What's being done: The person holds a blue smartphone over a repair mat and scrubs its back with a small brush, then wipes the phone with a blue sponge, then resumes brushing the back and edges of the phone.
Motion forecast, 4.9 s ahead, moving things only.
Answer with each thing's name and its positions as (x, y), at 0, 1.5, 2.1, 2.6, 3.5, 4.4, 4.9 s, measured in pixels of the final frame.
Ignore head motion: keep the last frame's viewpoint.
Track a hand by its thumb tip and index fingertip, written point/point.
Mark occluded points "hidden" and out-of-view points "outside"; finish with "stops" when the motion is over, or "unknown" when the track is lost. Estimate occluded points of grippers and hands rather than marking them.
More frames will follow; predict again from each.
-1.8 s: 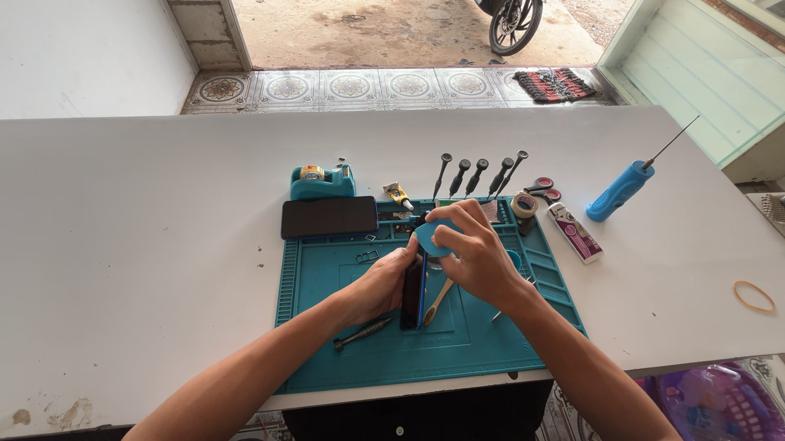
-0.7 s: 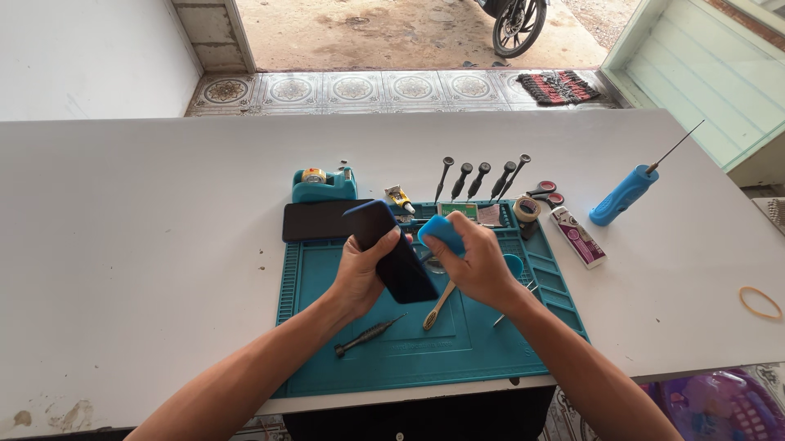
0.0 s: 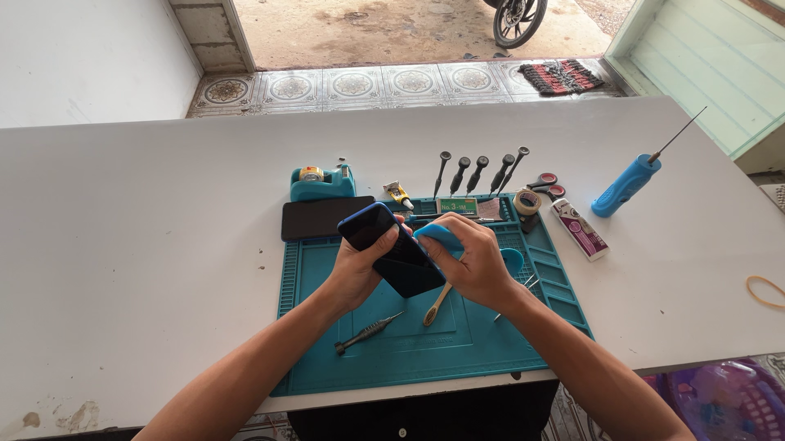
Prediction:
light blue flat plastic pad: (438, 240) (435, 242) (436, 242) (433, 241) (435, 237) (444, 223) (441, 225)
left hand: (394, 235)/(401, 224) (406, 244)/(409, 243) (412, 249)/(414, 245) (408, 248)/(409, 243) (412, 244)/(414, 236) (388, 242)/(402, 220) (394, 234)/(410, 227)
right hand: (421, 243)/(423, 237) (437, 247)/(418, 229) (436, 247)/(421, 228) (434, 245)/(419, 227) (436, 240)/(420, 220) (433, 226)/(428, 210) (432, 229)/(427, 215)

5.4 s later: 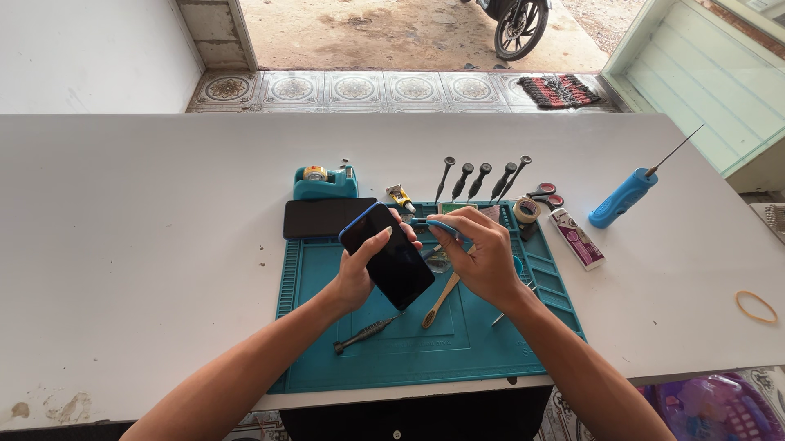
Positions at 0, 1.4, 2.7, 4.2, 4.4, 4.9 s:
blue smartphone: (388, 255) (397, 257) (411, 257) (418, 259) stops
left hand: (386, 235)/(402, 223) (402, 257)/(415, 236) (429, 261)/(429, 269) (435, 284)/(442, 270) (436, 282)/(442, 274) (436, 283)/(431, 287)
right hand: (433, 234)/(428, 220) (433, 231)/(441, 248) (443, 223)/(451, 248) stops

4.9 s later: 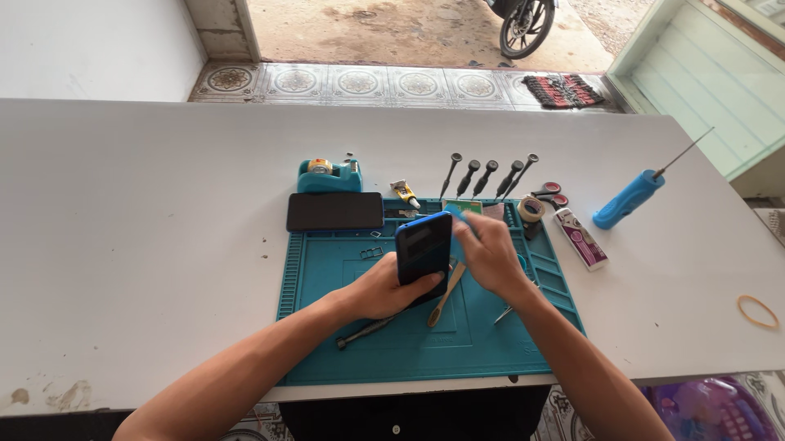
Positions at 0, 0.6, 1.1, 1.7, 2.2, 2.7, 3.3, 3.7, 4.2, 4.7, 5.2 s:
right hand: (454, 219)/(451, 241) (452, 220)/(448, 238) (454, 222)/(447, 236) (458, 218)/(452, 235) (461, 214)/(449, 230) (469, 211)/(456, 232) (467, 212)/(453, 230) (460, 214)/(448, 232) (447, 224)/(449, 253) stops

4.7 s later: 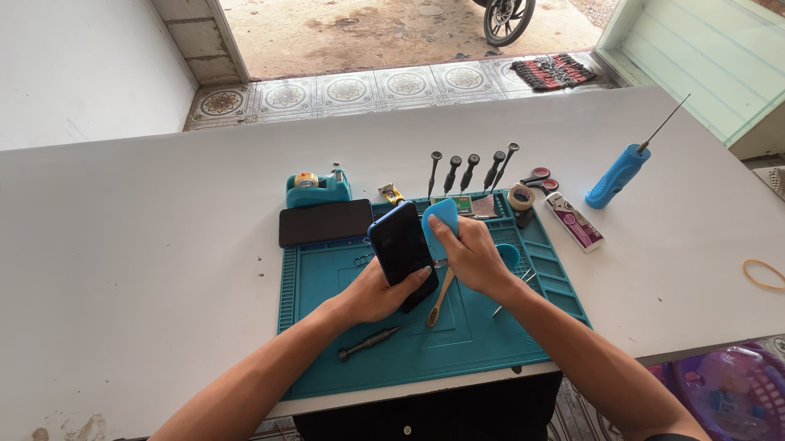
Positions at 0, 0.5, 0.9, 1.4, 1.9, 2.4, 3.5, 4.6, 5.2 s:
blue smartphone: (404, 255) (404, 256) (405, 257) (404, 256) (403, 256) (404, 257) (423, 254) (420, 254) (410, 258)
left hand: (428, 272)/(421, 281) (430, 277)/(418, 289) (432, 278)/(433, 266) (430, 280)/(431, 269) (431, 281)/(429, 280) (432, 281)/(421, 289) (423, 269)/(406, 217) (432, 261)/(404, 201) (435, 257)/(387, 210)
right hand: (434, 219)/(444, 249) (433, 220)/(439, 249) (431, 220)/(442, 239) (422, 230)/(429, 239) (406, 271)/(417, 238) (413, 240)/(417, 242) (418, 249)/(416, 234) (423, 241)/(428, 249) (427, 241)/(430, 255)

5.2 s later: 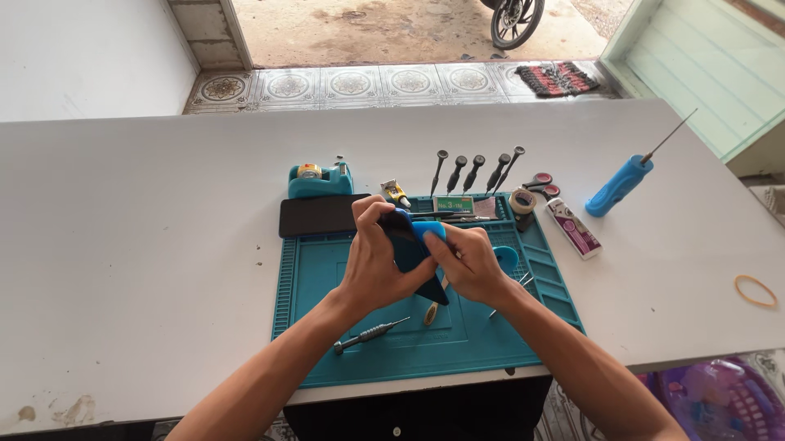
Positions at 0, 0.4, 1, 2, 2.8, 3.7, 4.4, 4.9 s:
blue smartphone: (411, 255) (412, 257) (400, 258) (385, 254) stops
light blue flat plastic pad: (429, 234) (434, 236) (423, 244) (409, 262) stops
left hand: (435, 255)/(391, 205) (430, 258)/(398, 200) (407, 259)/(394, 199) (381, 224)/(363, 185) (387, 225)/(390, 200) (384, 220)/(388, 202) stops
right hand: (428, 239)/(430, 253) (436, 232)/(436, 247) (418, 244)/(407, 233) (404, 262)/(413, 275) stops

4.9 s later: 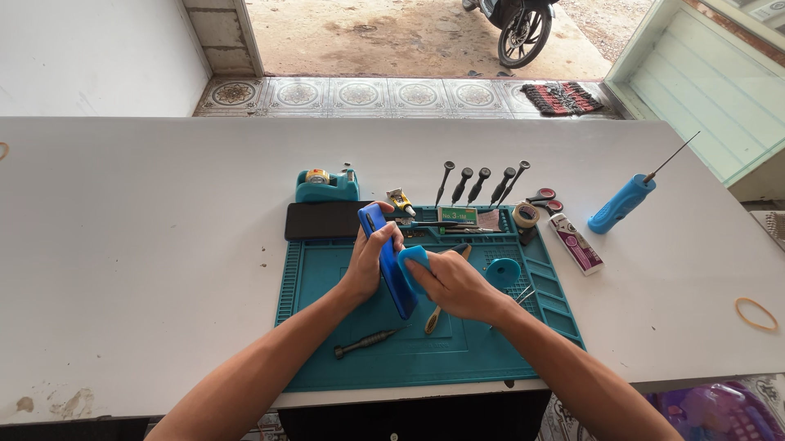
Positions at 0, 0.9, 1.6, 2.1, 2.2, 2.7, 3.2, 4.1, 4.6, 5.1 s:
light blue flat plastic pad: (413, 267) (412, 271) (411, 267) (410, 264) (403, 271) (402, 274) (406, 266) (409, 260) (394, 294) (410, 260)
right hand: (407, 264)/(420, 286) (406, 267)/(422, 290) (405, 264)/(420, 287) (406, 259)/(416, 281) (401, 265)/(413, 288) (400, 270)/(411, 291) (402, 264)/(413, 285) (404, 257)/(415, 277) (391, 290)/(412, 310) (404, 255)/(416, 259)

